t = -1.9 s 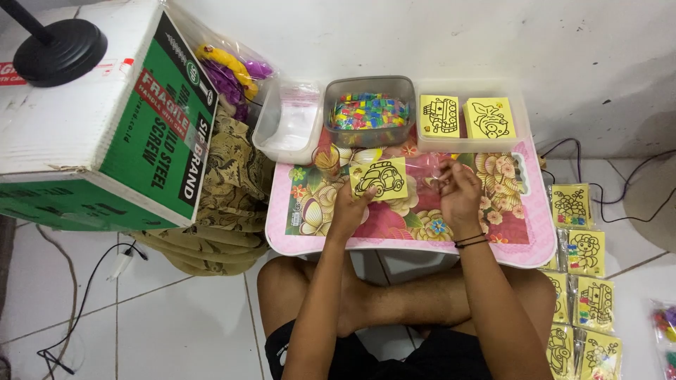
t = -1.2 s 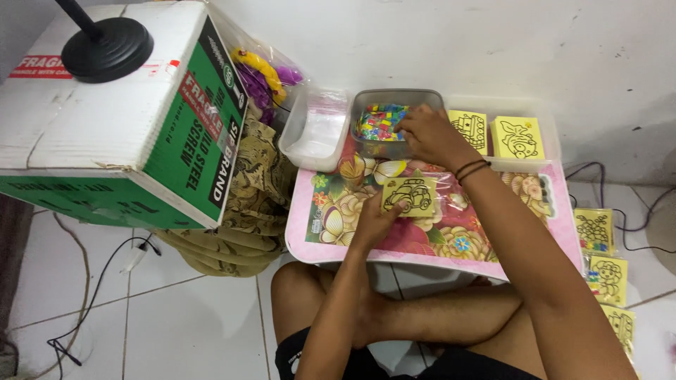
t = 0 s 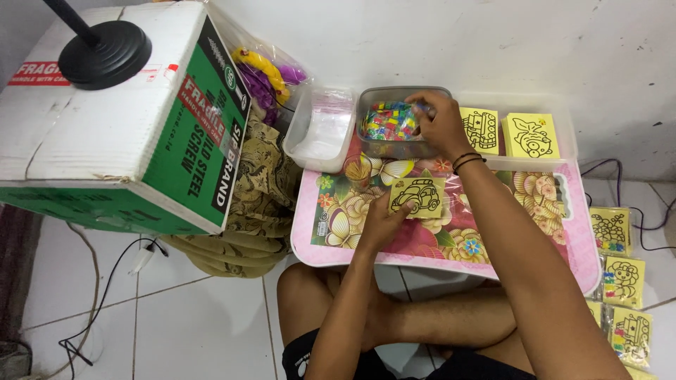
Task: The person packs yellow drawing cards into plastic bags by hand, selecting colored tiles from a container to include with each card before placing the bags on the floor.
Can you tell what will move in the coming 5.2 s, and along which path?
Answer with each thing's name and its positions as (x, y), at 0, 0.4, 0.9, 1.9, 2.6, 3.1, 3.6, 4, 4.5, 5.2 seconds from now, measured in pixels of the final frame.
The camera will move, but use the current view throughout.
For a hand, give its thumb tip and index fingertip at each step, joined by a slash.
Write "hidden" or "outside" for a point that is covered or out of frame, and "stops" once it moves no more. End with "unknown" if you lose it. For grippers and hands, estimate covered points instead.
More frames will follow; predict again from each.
yellow car drawing card in clear plastic bag: (417, 197) (416, 199) (416, 201) (424, 209) (429, 212) (425, 209) (427, 209) (428, 210) (423, 204) (423, 203)
small packet of colored tiles: (420, 111) (474, 139) (483, 202) (473, 205) (460, 203) (438, 216) (427, 198) (429, 201) stops
left hand: (412, 202)/(413, 198) (413, 204)/(411, 198) (415, 206)/(412, 203) (424, 214)/(420, 209) (429, 219)/(425, 213) (423, 212)/(419, 199) (424, 214)/(420, 207) (424, 213)/(420, 208) (418, 208)/(415, 202) (419, 208)/(416, 201)
right hand: (416, 109)/(405, 102) (483, 128)/(471, 128) (478, 201)/(480, 189) (475, 211)/(484, 182) (446, 221)/(451, 197) (435, 215)/(432, 194) (439, 210)/(436, 197) (430, 216)/(436, 198) (441, 208)/(438, 181) (440, 199)/(443, 170)

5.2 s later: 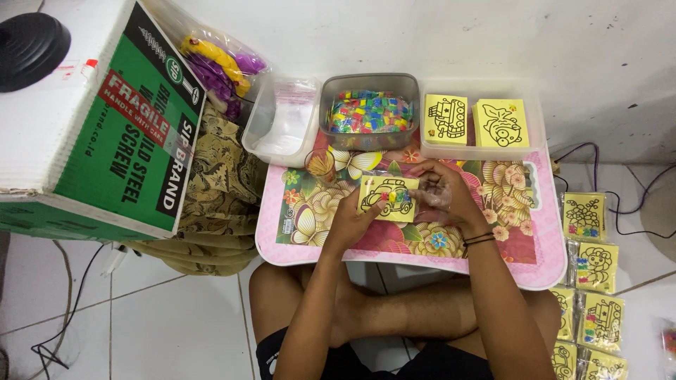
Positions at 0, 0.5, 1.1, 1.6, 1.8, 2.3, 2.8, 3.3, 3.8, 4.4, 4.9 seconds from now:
yellow car drawing card in clear plastic bag: (388, 198) (393, 202) (396, 208) (394, 210) (396, 207) (399, 209) (404, 204) (406, 202) (406, 203) (398, 178) (406, 187)
small packet of colored tiles: (398, 197) (395, 199) (399, 198) (392, 200) (394, 198) (394, 199) (397, 193) (396, 191) (397, 190) (381, 169) (391, 189)
left hand: (385, 203)/(382, 196) (391, 208)/(385, 205) (391, 200)/(380, 210) (387, 202)/(385, 197) (395, 202)/(381, 208) (388, 200)/(388, 204) (383, 200)/(385, 199) (384, 194)/(378, 208) (387, 197)/(377, 211) (375, 173)/(381, 182) (379, 183)/(393, 173)
right hand: (403, 194)/(406, 164) (409, 198)/(408, 188) (406, 200)/(408, 194) (406, 202)/(404, 194) (406, 198)/(405, 193) (407, 202)/(404, 192) (421, 184)/(409, 191) (409, 193)/(413, 190) (418, 188)/(409, 198) (473, 160)/(440, 160) (429, 174)/(433, 172)

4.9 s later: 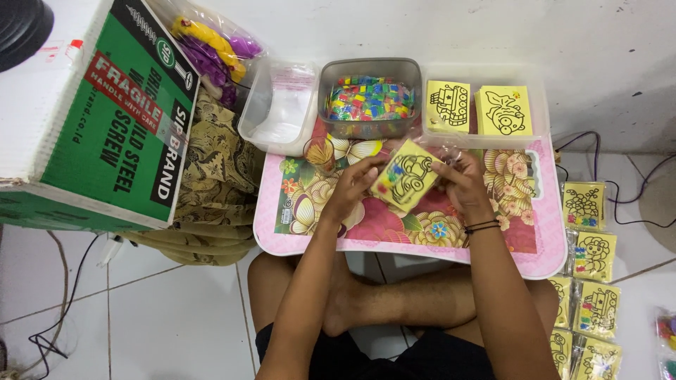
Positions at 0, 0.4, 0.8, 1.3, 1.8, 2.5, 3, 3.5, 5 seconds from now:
yellow car drawing card in clear plastic bag: (406, 175) (406, 196) (403, 189) (403, 186) (407, 187) (405, 186) (410, 185) (409, 187) (407, 174)
small packet of colored tiles: (391, 177) (391, 202) (388, 195) (389, 194) (395, 195) (392, 194) (398, 194) (397, 197) (396, 186)
left hand: (378, 171)/(393, 161) (383, 174)/(376, 157) (379, 171)/(382, 156) (384, 172)/(382, 151) (388, 171)/(383, 163) (381, 167)/(377, 161) (381, 165)/(385, 158) (380, 164)/(386, 170) (385, 170)/(381, 168)
right hand: (429, 162)/(434, 160) (415, 173)/(415, 168) (417, 169)/(437, 136) (417, 162)/(419, 157) (422, 161)/(425, 163) (430, 155)/(428, 162) (433, 151)/(429, 161) (431, 153)/(428, 162) (424, 157)/(425, 158)

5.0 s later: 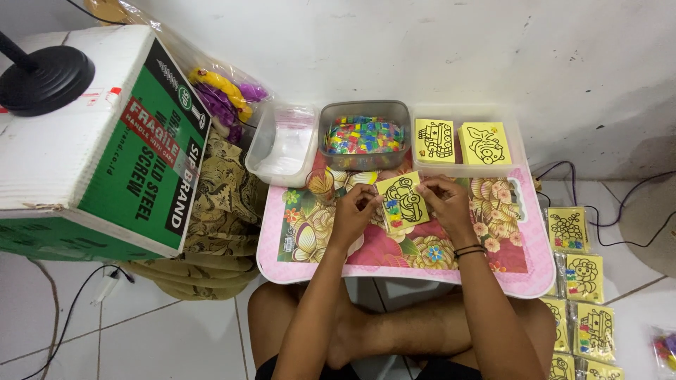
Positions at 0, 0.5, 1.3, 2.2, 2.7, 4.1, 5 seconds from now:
yellow car drawing card in clear plastic bag: (402, 201) (404, 202) (583, 227) (655, 364) (603, 280) (561, 219) (562, 218)
small packet of colored tiles: (393, 212) (395, 214) (567, 235) (634, 366) (592, 287) hidden hidden
right hand: (417, 185)/(418, 186) (417, 184)/(426, 171) (619, 223)/(617, 215) (669, 369)/outside (625, 285)/(626, 271) (547, 222)/(556, 212) (547, 236)/(556, 214)

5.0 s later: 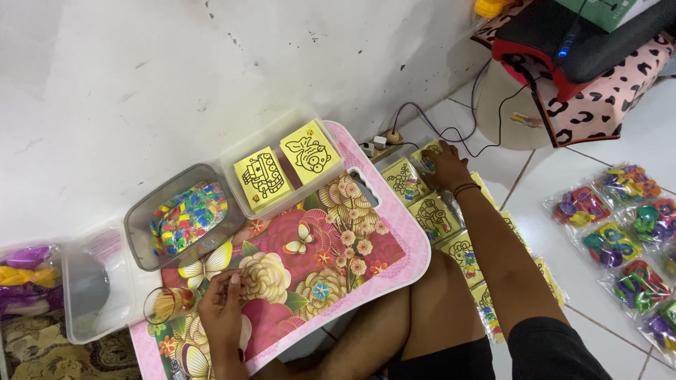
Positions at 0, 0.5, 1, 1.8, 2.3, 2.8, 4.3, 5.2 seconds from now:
right hand: (428, 180)/(424, 155) (428, 177)/(427, 152) (390, 194)/(385, 168) (390, 189)/(380, 168) (421, 166)/(419, 144) (420, 169)/(419, 143) (413, 227)/(407, 209) (445, 268)/(442, 245)

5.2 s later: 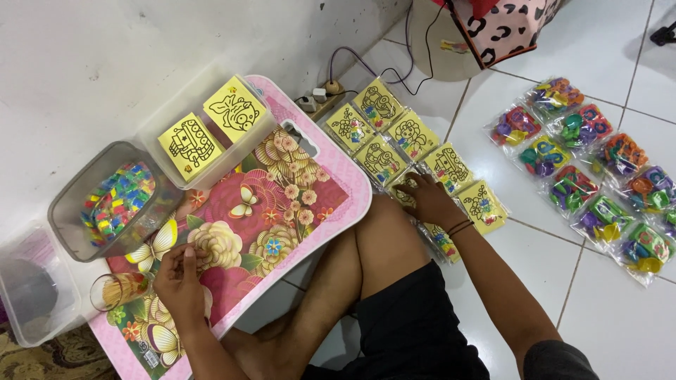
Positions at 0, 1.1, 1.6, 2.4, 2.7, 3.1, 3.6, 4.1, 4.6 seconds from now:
right hand: (401, 209)/(396, 187) (462, 178)/(460, 170) (458, 212)/(453, 199) (437, 234)/(432, 219) (430, 220)/(420, 205) (407, 217)/(393, 194) (413, 183)/(407, 167) (416, 152)/(396, 135) (374, 163)/(367, 150)

